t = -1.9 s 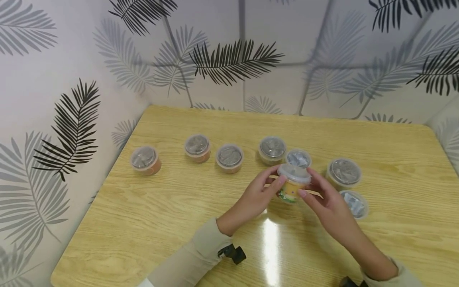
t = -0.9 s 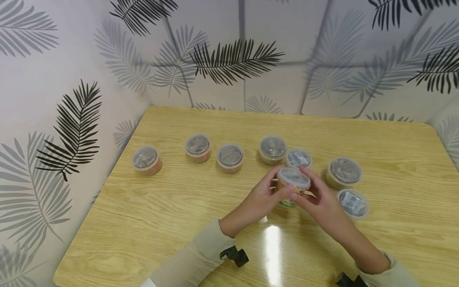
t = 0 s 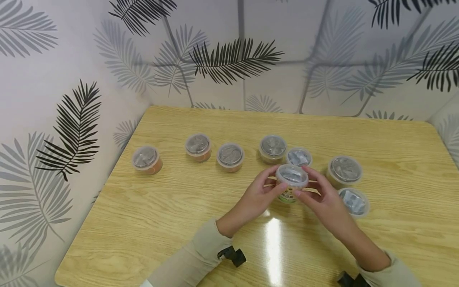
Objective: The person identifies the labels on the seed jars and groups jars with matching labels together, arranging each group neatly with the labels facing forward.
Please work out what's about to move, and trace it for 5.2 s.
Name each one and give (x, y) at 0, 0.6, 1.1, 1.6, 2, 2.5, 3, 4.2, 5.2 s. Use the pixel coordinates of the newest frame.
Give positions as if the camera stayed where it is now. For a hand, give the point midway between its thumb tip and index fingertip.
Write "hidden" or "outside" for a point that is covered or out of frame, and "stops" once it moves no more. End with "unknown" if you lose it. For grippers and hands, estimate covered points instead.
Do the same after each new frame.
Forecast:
small seed jar with yellow label: (291, 181) (285, 177) (272, 175) (261, 174) (260, 175) stops
left hand: (281, 172) (276, 171) (263, 171) (254, 169) (254, 171) (246, 173) (240, 168) (269, 139) (267, 140)
right hand: (295, 176) (289, 174) (276, 172) (264, 172) (264, 173) (272, 173) (295, 169) (274, 145) (273, 147)

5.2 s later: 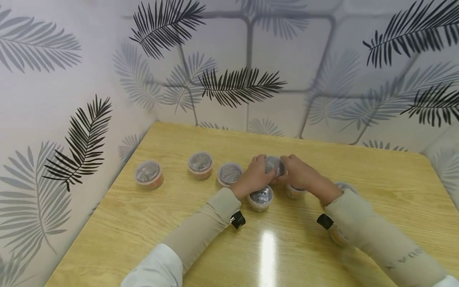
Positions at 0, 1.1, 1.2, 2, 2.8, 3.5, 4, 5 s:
large seed jar with tan label: (273, 167) (280, 148) (280, 149) (277, 158) (280, 162) (282, 170) (283, 166) (285, 173)
left hand: (268, 160) (267, 141) (267, 140) (267, 145) (264, 151) (271, 156) (265, 153) (275, 159)
right hand: (275, 167) (286, 140) (287, 140) (280, 147) (291, 156) (289, 160) (294, 159) (291, 163)

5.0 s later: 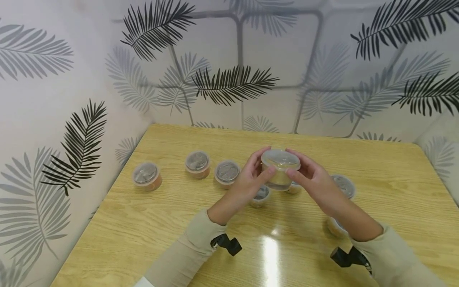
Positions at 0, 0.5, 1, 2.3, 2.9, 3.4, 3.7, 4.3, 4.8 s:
large seed jar with tan label: (279, 168) (279, 164) (277, 166) (320, 169) (364, 179) (380, 185) (385, 189) (383, 194) (378, 194)
left hand: (269, 155) (262, 151) (263, 154) (305, 159) (345, 169) (361, 178) (368, 182) (368, 188) (362, 192)
right hand: (284, 158) (292, 157) (287, 159) (325, 162) (364, 173) (379, 180) (383, 184) (380, 189) (377, 190)

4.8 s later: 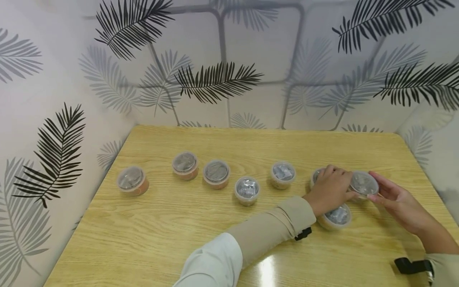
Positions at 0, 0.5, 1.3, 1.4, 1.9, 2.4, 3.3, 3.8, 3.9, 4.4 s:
small seed jar with yellow label: (335, 217) (335, 217) (335, 216) (333, 216) (330, 216) (323, 213) (287, 200) (279, 199) (277, 198) (272, 194)
left hand: (348, 184) (346, 180) (320, 200) (320, 203) (324, 208) (313, 203) (282, 192) (271, 191) (270, 190) (266, 194)
right hand: (361, 181) (362, 179) (343, 204) (339, 206) (331, 207) (324, 206) (289, 194) (280, 192) (278, 191) (274, 188)

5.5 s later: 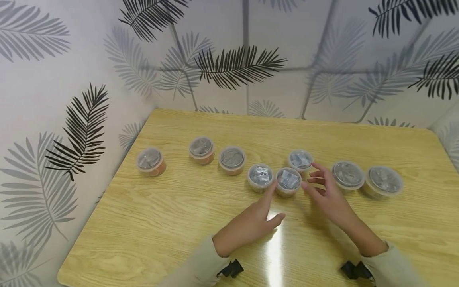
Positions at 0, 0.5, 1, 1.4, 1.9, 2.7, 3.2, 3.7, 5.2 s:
small seed jar with yellow label: (300, 163) (300, 163) (301, 163) (301, 161) (306, 151) (302, 155) (306, 156) (316, 164) (317, 178)
left hand: (278, 191) (281, 160) (289, 155) (290, 153) (296, 145) (293, 146) (294, 147) (303, 157) (311, 171)
right hand: (302, 171) (311, 160) (304, 160) (303, 157) (312, 146) (308, 146) (312, 149) (319, 159) (320, 175)

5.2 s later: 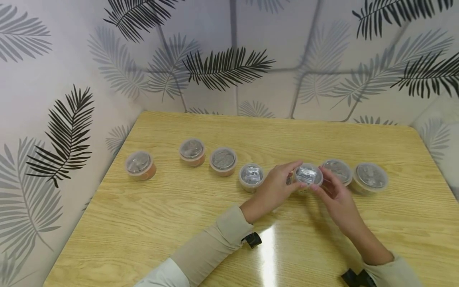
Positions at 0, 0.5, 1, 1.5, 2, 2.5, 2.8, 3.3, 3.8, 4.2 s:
left hand: (301, 170) (301, 172) (301, 174) (303, 176) (302, 177) (273, 168) (243, 161) (215, 155) stops
right hand: (310, 174) (309, 175) (308, 176) (308, 177) (308, 177) (315, 180) (299, 183) (257, 163) (234, 158) (229, 159)

